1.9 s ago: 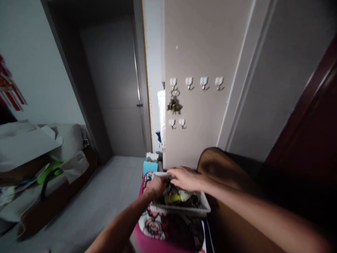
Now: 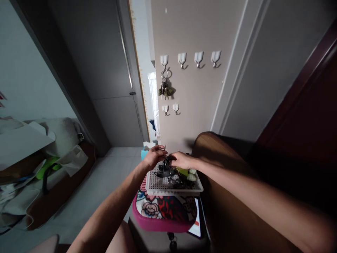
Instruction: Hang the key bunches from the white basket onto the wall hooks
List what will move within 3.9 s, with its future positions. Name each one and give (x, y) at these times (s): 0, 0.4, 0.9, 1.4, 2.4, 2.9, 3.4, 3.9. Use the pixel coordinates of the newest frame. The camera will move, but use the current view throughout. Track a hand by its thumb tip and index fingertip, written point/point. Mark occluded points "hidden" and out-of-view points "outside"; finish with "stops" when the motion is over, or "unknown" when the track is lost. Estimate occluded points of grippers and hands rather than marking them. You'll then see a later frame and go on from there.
small bunch of black-headed keys: (167, 163) (167, 155) (170, 152) (181, 81) (182, 77) stops
silver and black key bunch with metal clip: hidden hidden hidden hidden hidden hidden (175, 174) (171, 164)
left hand: (166, 153)/(164, 148) (164, 148)/(161, 141) (166, 142)/(165, 139) (174, 115)/(174, 113) (171, 186)/(175, 184) (169, 185)/(174, 185) (171, 177)/(172, 176) (169, 156)/(170, 158)
right hand: (171, 164)/(170, 166) (170, 155)/(174, 160) (173, 144)/(172, 147) (182, 72)/(181, 74) (184, 181)/(180, 182) (185, 185)/(184, 187) (176, 165)/(175, 165) (174, 148)/(175, 151)

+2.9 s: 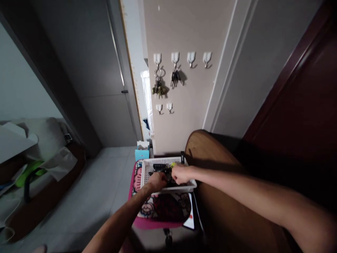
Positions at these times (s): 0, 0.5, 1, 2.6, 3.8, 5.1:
silver and black key bunch with metal clip: hidden (170, 172) (166, 163) (176, 142) hidden (189, 90)
left hand: (164, 184)/(168, 183) (166, 176)/(167, 174) (164, 156)/(164, 157) (174, 131)/(175, 134) (167, 147)/(169, 144) (165, 177)/(167, 174)
right hand: (179, 182)/(178, 185) (170, 164)/(170, 164) (169, 148)/(169, 150) (175, 137)/(174, 125) unknown

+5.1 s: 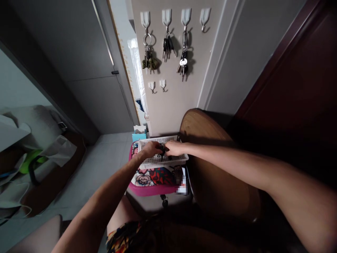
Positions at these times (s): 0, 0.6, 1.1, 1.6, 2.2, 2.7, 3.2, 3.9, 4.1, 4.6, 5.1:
dark key bunch with clip and wide ring: hidden (160, 144) (163, 137) (166, 133) (172, 125) (204, 54) (200, 59) stops
key bunch with yellow-green tag and pale charm: (173, 148) (173, 148) (173, 148) (173, 148) (173, 148) (173, 148) (173, 148) (173, 148) (172, 149) (165, 145) (163, 137)
left hand: (161, 153)/(162, 151) (161, 137)/(159, 139) (161, 136)/(162, 137) (159, 133)/(159, 133) (161, 116)/(162, 116) (159, 132)/(161, 130) (156, 140)/(158, 138) (158, 155)/(159, 149) (160, 154)/(161, 150) (158, 138)/(159, 136) (154, 136)/(153, 132)
right hand: (165, 156)/(168, 154) (160, 142)/(162, 143) (163, 132)/(163, 133) (165, 130)/(164, 128) (167, 115)/(166, 120) (209, 22)/(204, 37) (201, 49)/(198, 52) (172, 152)/(168, 149) (173, 150)/(169, 148) (169, 142)/(168, 144) (165, 129)/(165, 131)

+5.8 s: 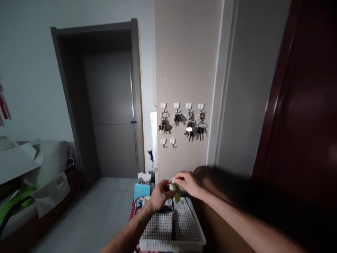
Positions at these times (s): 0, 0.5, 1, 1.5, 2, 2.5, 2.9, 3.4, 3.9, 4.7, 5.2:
key bunch with yellow-green tag and pale charm: (175, 192) (165, 168) (163, 159) stops
black car key fob with strap: (167, 209) (167, 209) (167, 209) (167, 209) (167, 216) (165, 193) (165, 185) (184, 159) (174, 157) stops
left hand: (175, 193)/(174, 186) (163, 172)/(164, 164) (163, 168)/(162, 159) (160, 211)/(162, 200) (165, 224)/(165, 215) (163, 200)/(163, 192) (166, 193)/(165, 184) (177, 174)/(178, 165) (169, 180)/(170, 172) (164, 233)/(170, 230) (164, 228)/(169, 227)
right hand: (174, 179)/(173, 182) (165, 154)/(163, 156) unknown

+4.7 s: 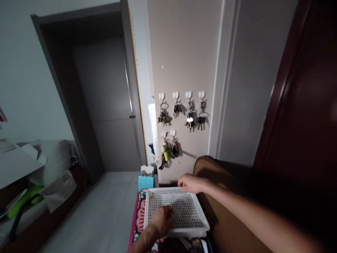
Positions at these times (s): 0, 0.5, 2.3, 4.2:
brass key bunch on large ring: (163, 116) (163, 116) (164, 93) (165, 210)
small bunch of black-headed keys: (176, 110) (176, 110) (176, 110) (174, 160)
silver and black key bunch with metal clip: (190, 118) (190, 118) (184, 93) hidden
left hand: (169, 219)/(174, 216) (168, 215)/(173, 213) (167, 87)/(167, 89) (167, 205)/(168, 209)
right hand: (183, 189)/(179, 189) (184, 176)/(182, 176) (186, 90)/(182, 90) (174, 153)/(174, 156)

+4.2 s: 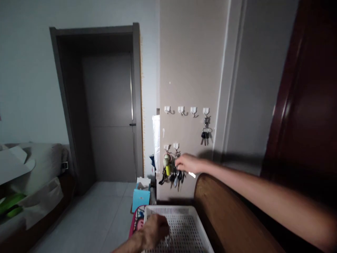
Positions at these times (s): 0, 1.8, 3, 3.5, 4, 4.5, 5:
dark key bunch with clip and wide ring: (205, 133) (210, 117) hidden hidden hidden hidden hidden
key bunch with yellow-green tag and pale charm: (167, 167) (167, 168) (164, 176) (165, 234) (165, 233) stops
black car key fob with strap: (177, 165) (177, 165) (177, 165) (179, 164) (179, 164) (184, 157) (181, 147)
left hand: (168, 232)/(170, 237) (163, 188)/(164, 187) (163, 175)/(163, 175) (164, 232)/(165, 231) unknown
right hand: (178, 169)/(177, 173) (206, 112)/(204, 112) (178, 163)/(180, 165) (182, 152)/(181, 152) (183, 150)/(179, 151) (179, 150)/(178, 150) (173, 146)/(174, 149)

